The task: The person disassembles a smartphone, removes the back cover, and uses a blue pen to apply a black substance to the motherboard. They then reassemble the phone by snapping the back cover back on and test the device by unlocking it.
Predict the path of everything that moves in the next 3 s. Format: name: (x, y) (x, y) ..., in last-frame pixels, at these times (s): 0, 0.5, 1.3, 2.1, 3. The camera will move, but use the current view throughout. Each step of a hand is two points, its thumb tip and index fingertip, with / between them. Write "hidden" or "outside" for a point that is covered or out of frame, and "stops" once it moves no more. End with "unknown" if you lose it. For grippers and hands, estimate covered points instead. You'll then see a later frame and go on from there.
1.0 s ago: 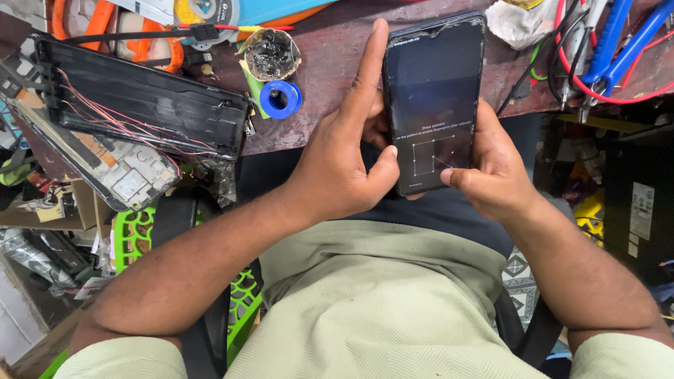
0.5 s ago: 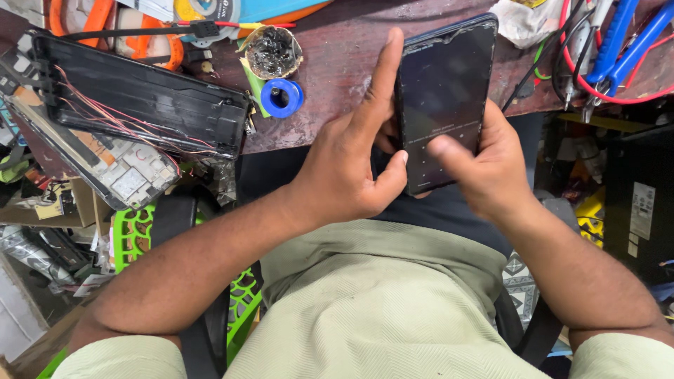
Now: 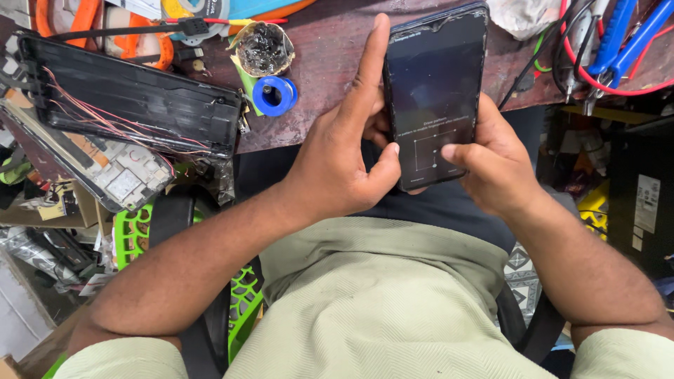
left hand: (392, 152)/(364, 30) (387, 148)/(364, 25) (389, 142)/(369, 25) (372, 88)/(382, 40) (379, 93)/(379, 19)
right hand: (452, 158)/(441, 99) (455, 175)/(451, 81) (441, 167)/(443, 92) (440, 143)/(435, 92) (452, 146)/(441, 87)

